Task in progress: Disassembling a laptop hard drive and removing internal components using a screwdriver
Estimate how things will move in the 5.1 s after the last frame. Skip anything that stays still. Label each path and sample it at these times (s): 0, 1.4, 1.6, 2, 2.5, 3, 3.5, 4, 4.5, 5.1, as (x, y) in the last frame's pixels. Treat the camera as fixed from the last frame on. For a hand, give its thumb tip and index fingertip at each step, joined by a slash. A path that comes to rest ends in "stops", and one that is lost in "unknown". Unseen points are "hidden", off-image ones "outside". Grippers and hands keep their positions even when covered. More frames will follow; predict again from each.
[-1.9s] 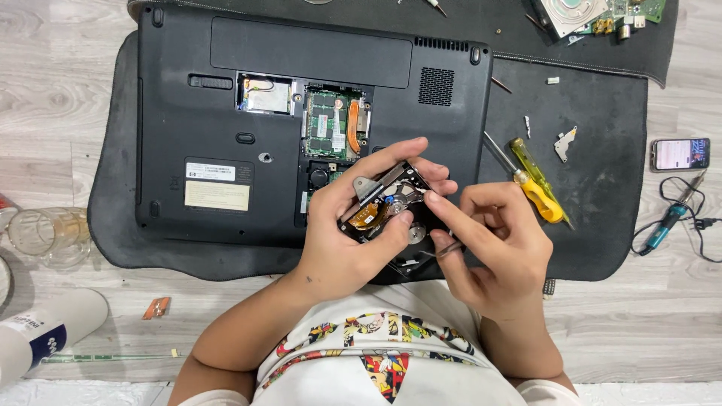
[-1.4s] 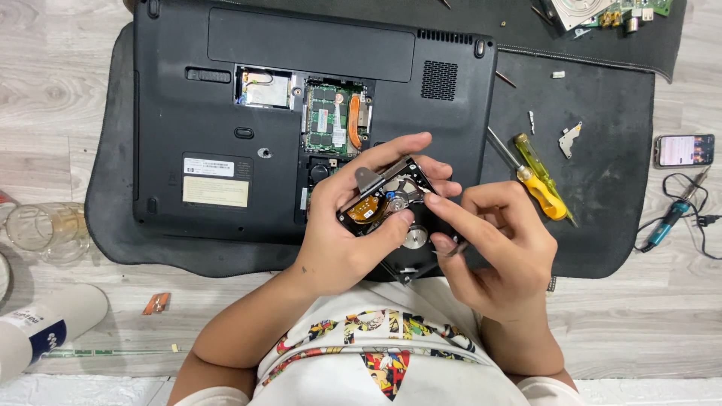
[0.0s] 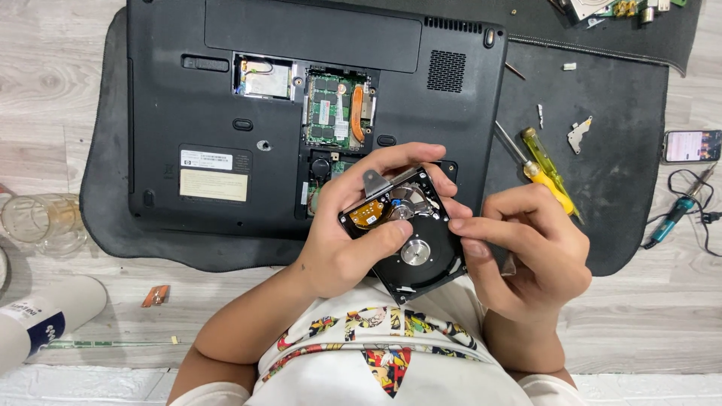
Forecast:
metal pry tool: (509, 266) (527, 262) (527, 262) (526, 261) (525, 260) (526, 259) (524, 260) (517, 259) (529, 251) (547, 241)
left hand: (412, 224)/(437, 154) (412, 222)/(442, 164) (411, 223)/(444, 167) (406, 218)/(442, 168) (407, 220)/(445, 170) (413, 230)/(447, 175) (405, 235)/(447, 176) (410, 243)/(450, 177) (415, 235)/(451, 179) (417, 226)/(448, 175)
right hand: (470, 227)/(459, 221) (490, 242)/(476, 218) (489, 240)/(475, 217) (489, 239)/(477, 218) (490, 237)/(476, 218) (491, 235)/(479, 217) (489, 234)/(478, 217) (480, 223)/(470, 219) (490, 224)/(480, 211) (510, 218)/(497, 203)

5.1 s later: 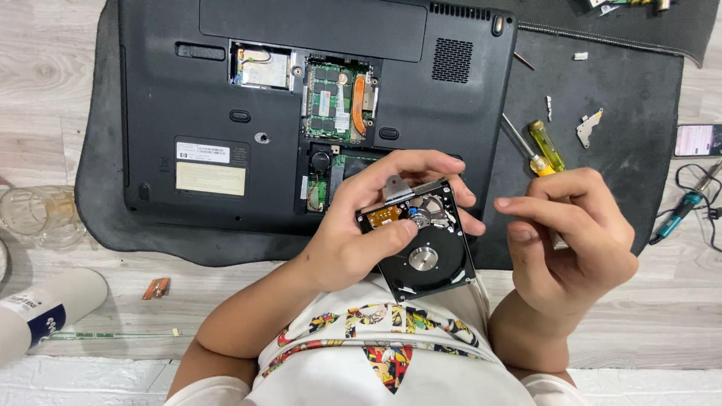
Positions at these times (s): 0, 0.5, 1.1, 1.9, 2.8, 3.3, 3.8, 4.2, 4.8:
opened laptop hard drive: (415, 239) (414, 239) (418, 232) (416, 224) (422, 231) (425, 234) (424, 232) (424, 231) (422, 194)
metal pry tool: (558, 241) (555, 241) (591, 189) (622, 143) stops
flat metal magnet bracket: (589, 127) (589, 127) (589, 127) (611, 125) (477, 211) (458, 209) (475, 204) (520, 196) (613, 128)
left hand: (422, 224)/(455, 170) (421, 223)/(453, 169) (425, 212)/(453, 168) (432, 206)/(444, 160) (439, 215)/(454, 165) (443, 221)/(460, 169) (442, 216)/(459, 168) (438, 215)/(456, 168) (443, 183)/(436, 155)
right hand: (519, 216)/(506, 200) (512, 215)/(501, 197) (668, 150)/(666, 113) (588, 136)/(602, 112) (478, 204)/(495, 207) (459, 202)/(476, 200) (477, 198)/(492, 200) (530, 187)/(543, 194) (624, 124)/(640, 107)

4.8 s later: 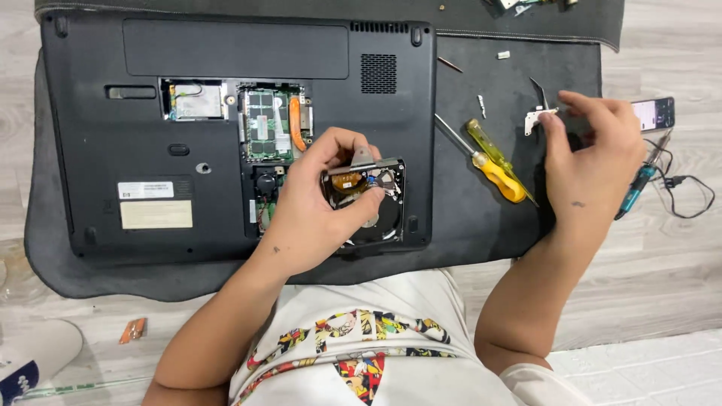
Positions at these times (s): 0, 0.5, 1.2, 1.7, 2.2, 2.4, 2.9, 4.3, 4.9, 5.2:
opened laptop hard drive: (365, 203) (380, 194) (380, 179) stops
yellow screwdriver handle: (499, 177) (505, 172) (548, 193) (600, 203) (593, 178) (587, 168) (539, 157) (516, 163) stops
long steel screwdriver shaft: (453, 133) (453, 133) (470, 162) (454, 135) (465, 53) (461, 69) hidden (460, 48) stops
small reddish screwdriver bit: (450, 64) (450, 64) (450, 64) (450, 64) (450, 64) hidden hidden (402, 134) stops
left hand: (379, 191)/(367, 165) (402, 169)/(395, 122) (469, 160)/(493, 130) (426, 131)/(410, 136) (435, 20)/(444, 22) (436, 48)/(446, 43) (490, 62)/(491, 59) (392, 232)/(362, 122) stops
right hand: (548, 114)/(558, 97) (499, 160)/(502, 144) (503, 185)/(508, 178) (561, 199)/(569, 181) (566, 179)/(565, 159) (561, 165)/(565, 142) (520, 136)/(532, 118) (409, 116)/(409, 124) (403, 117)/(409, 123) (398, 119)/(406, 126)

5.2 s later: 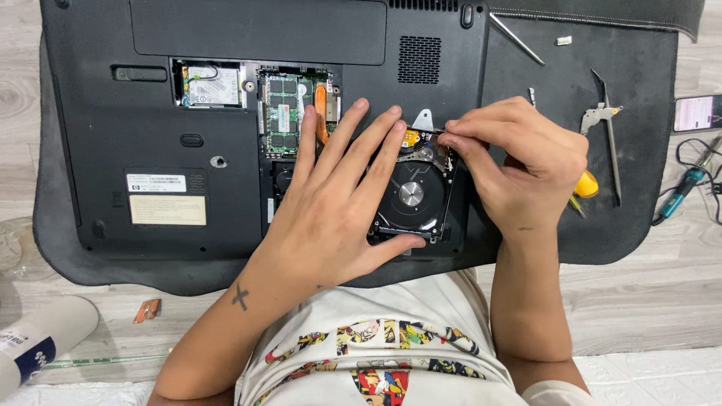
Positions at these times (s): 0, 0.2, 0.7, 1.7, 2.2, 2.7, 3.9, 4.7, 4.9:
yellow screwdriver handle: (584, 184) (584, 184) (584, 184) (580, 170) (646, 105) (717, 9) (499, 121) (489, 129) (492, 129)
small reddish screwdriver bit: (440, 138) (440, 138) (438, 138) (370, 175) (468, 80) (522, 69) (455, 139) hidden hidden
left hand: (423, 243)/(403, 125) (421, 243)/(402, 125) (422, 242)/(402, 124) (324, 161)/(380, 116) (455, 67)/(473, 63) (543, 13)/(572, 21) (456, 141)/(447, 147) (419, 282)/(422, 109) (417, 253)/(418, 116)
right hand: (443, 120)/(452, 130) (450, 119)/(450, 130) (455, 120)/(447, 132) (578, 165)/(584, 148) (617, 101)/(626, 93) (659, 50)/(639, 36) (475, 131)/(515, 100) (461, 128)/(504, 118) (474, 120)/(510, 116)

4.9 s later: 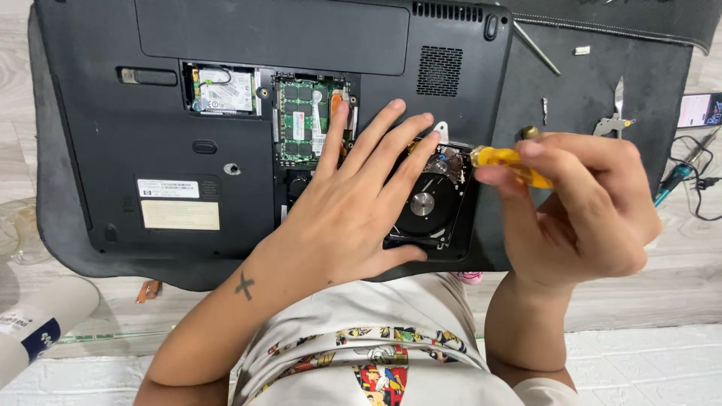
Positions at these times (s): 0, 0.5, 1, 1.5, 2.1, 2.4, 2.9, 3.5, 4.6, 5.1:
left hand: (425, 260)/(436, 135) (442, 257)/(454, 152) (443, 254)/(459, 150) (443, 252)/(460, 149) (440, 254)/(451, 142) (434, 253)/(440, 140) stops
right hand: (494, 148)/(530, 150) (502, 153)/(546, 144) (501, 151)/(545, 145) (500, 152)/(541, 146) (488, 158)/(531, 146) (482, 149)/(523, 146) (505, 140)/(517, 128) (480, 144)/(503, 150) (464, 132)/(496, 139) (496, 146)/(478, 157)

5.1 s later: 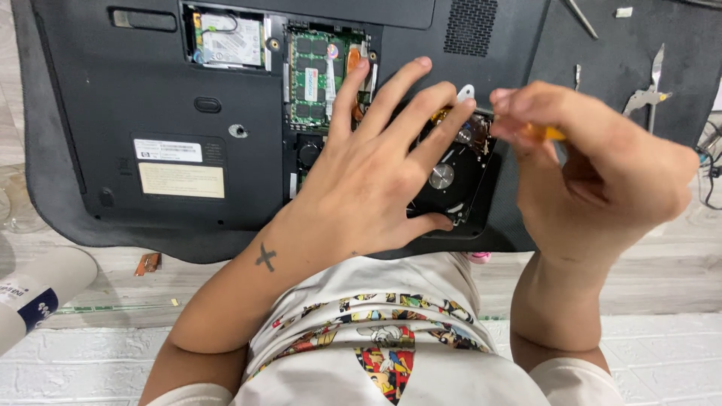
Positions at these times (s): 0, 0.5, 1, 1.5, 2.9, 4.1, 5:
yellow screwdriver handle: (543, 132) (548, 130) hidden hidden (542, 125) (556, 131) (562, 134)
left hand: (448, 227)/(465, 105) (447, 228)/(465, 104) (446, 225)/(462, 111) (448, 222)/(460, 109) (451, 229)/(464, 103) (464, 154)/(472, 110) (463, 152)/(470, 114)
right hand: (534, 110)/(515, 120) (543, 124)/(526, 161) (562, 152)/(506, 165) (627, 112)/(559, 171) (515, 146)/(554, 136) (510, 134)/(550, 101) (515, 129)/(575, 95)

